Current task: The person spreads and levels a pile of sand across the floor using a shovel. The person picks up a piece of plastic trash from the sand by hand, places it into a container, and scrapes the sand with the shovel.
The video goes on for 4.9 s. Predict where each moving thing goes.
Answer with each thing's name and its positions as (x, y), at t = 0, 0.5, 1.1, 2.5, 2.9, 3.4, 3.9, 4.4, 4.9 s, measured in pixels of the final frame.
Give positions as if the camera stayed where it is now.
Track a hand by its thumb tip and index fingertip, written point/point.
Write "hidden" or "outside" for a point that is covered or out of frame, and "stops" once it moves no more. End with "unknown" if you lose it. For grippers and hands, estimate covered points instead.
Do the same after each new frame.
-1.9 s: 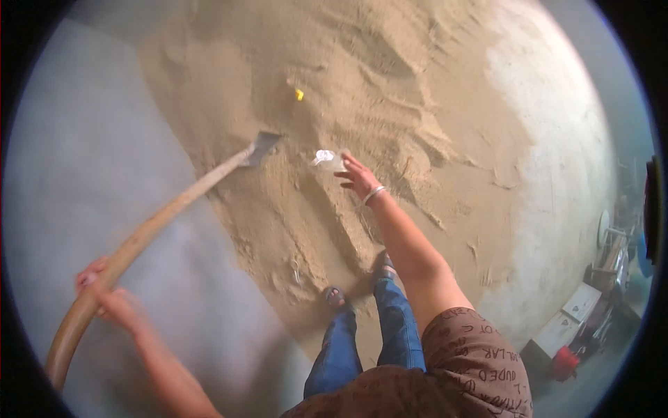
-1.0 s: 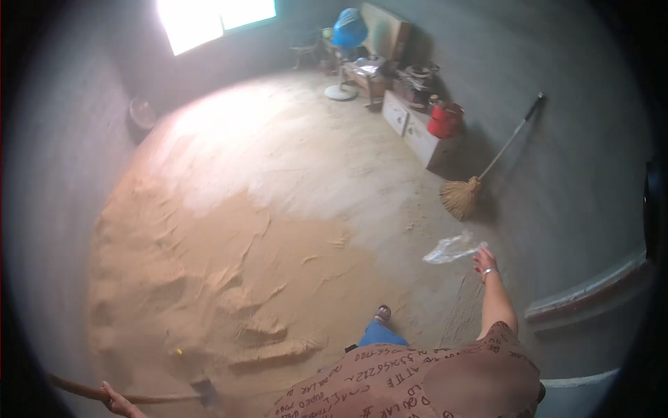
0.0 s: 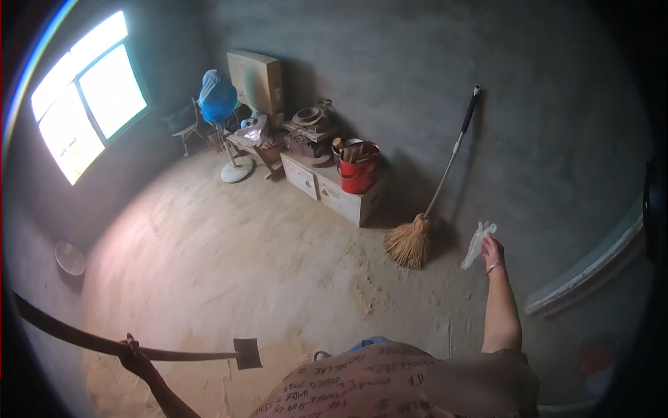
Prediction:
long wooden-handled shovel: (146, 353) (180, 227) (202, 200) (236, 145) (259, 128) (322, 98) (350, 192) (388, 230) (403, 359)
clear plastic scrap: (477, 243) (432, 160) (370, 121) (364, 142) hidden hidden hidden hidden hidden
left hand: (129, 338)/(133, 346) (200, 219)/(198, 225) (224, 196)/(224, 201) (267, 148)/(266, 149) (278, 152)/(272, 153) (317, 152)/(312, 149) (353, 217)/(341, 212) (390, 245)/(383, 240) (395, 362)/(387, 356)
right hand: (489, 236)/(487, 234) (436, 143)/(432, 144) (381, 99)/(378, 104) (364, 139)/(363, 139) (334, 81)/(332, 71) outside (367, 55)/(374, 53) (397, 90)/(402, 85) (456, 210)/(447, 213)

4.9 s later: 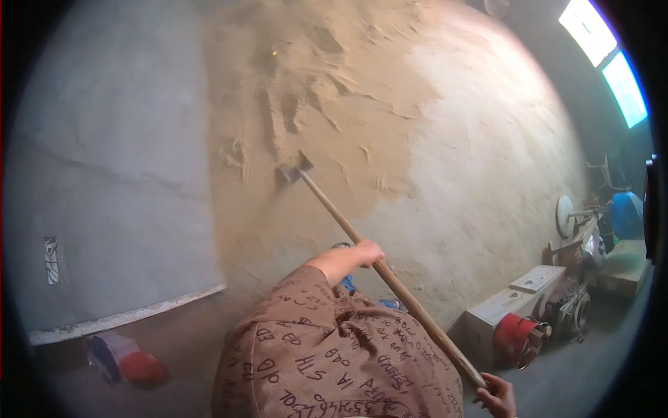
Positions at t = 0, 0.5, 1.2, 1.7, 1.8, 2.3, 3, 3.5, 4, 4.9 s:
long wooden-handled shovel: (382, 270) (293, 213) (241, 169) (243, 121) (246, 112) (248, 94) (242, 64) (225, 40) (253, 110) (233, 112)
left hand: (369, 262)/(379, 260) (299, 197)/(304, 203) (266, 191)/(265, 194) (259, 138)/(260, 141) (261, 126)/(261, 128) (266, 117)/(264, 119) (252, 76)/(251, 78) (231, 44)/(229, 47) (267, 117)/(267, 124) (247, 129)/(248, 131)
right hand: (483, 389)/(482, 381) (330, 321)/(346, 304) (225, 302)/(237, 312) (232, 215)/(237, 224) (233, 189)/(237, 196) (236, 125)/(238, 127) (239, 99)/(247, 98) (235, 59)/(241, 58) (274, 163)/(277, 158) (224, 151)/(225, 147)

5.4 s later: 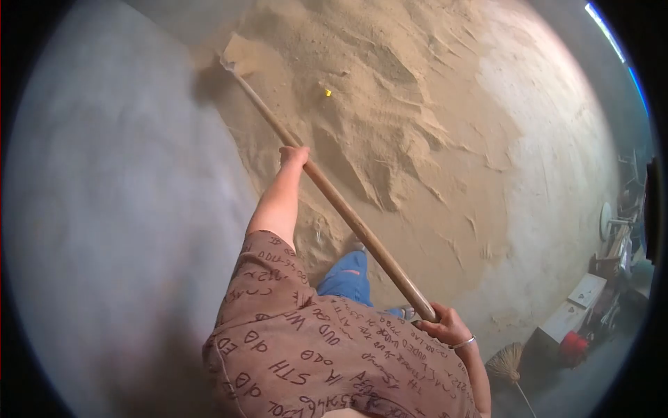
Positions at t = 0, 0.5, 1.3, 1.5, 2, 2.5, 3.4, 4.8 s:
long wooden-handled shovel: (318, 178) (435, 332) (415, 356) (379, 338) (339, 293) (445, 385) (347, 352) (358, 373)
left hand: (308, 154)/(294, 155) (443, 320)/(442, 322) (425, 348)/(424, 349) (387, 323)/(386, 323) (333, 256)/(325, 254) (460, 386)/(458, 387) (343, 322)/(333, 316) (363, 345)/(363, 345)
right hand: (423, 328)/(427, 316) outside/(515, 416) outside outside (419, 405)/(426, 395) outside outside outside

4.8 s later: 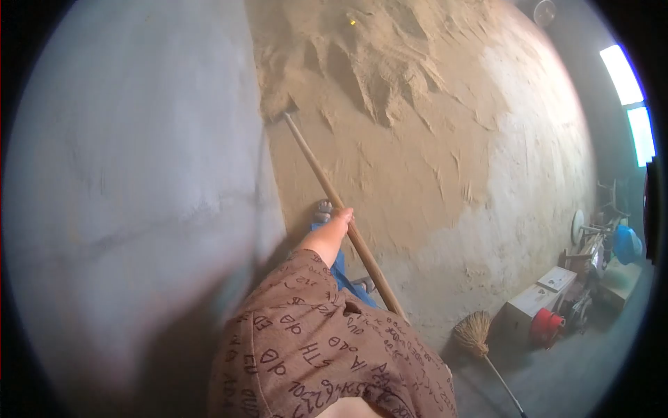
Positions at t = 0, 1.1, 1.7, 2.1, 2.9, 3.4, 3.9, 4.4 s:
long wooden-handled shovel: (350, 226) (316, 106) (333, 86) (408, 180) (320, 49) (354, 110) (433, 230) (362, 109)
left hand: (352, 212)/(351, 214) (324, 117)/(322, 119) (331, 85)/(329, 89) (413, 187)/(411, 194) (313, 54)/(304, 58) (348, 104)/(348, 107) (443, 235)/(439, 244) (358, 106)/(356, 111)
right hand: (425, 367)/(429, 362) (402, 237)/(407, 233) (429, 217)/(435, 209) (541, 326)/(544, 323) (391, 140)/(398, 138) (444, 255)/(449, 244) (541, 396)/(545, 390) (432, 258)/(436, 253)

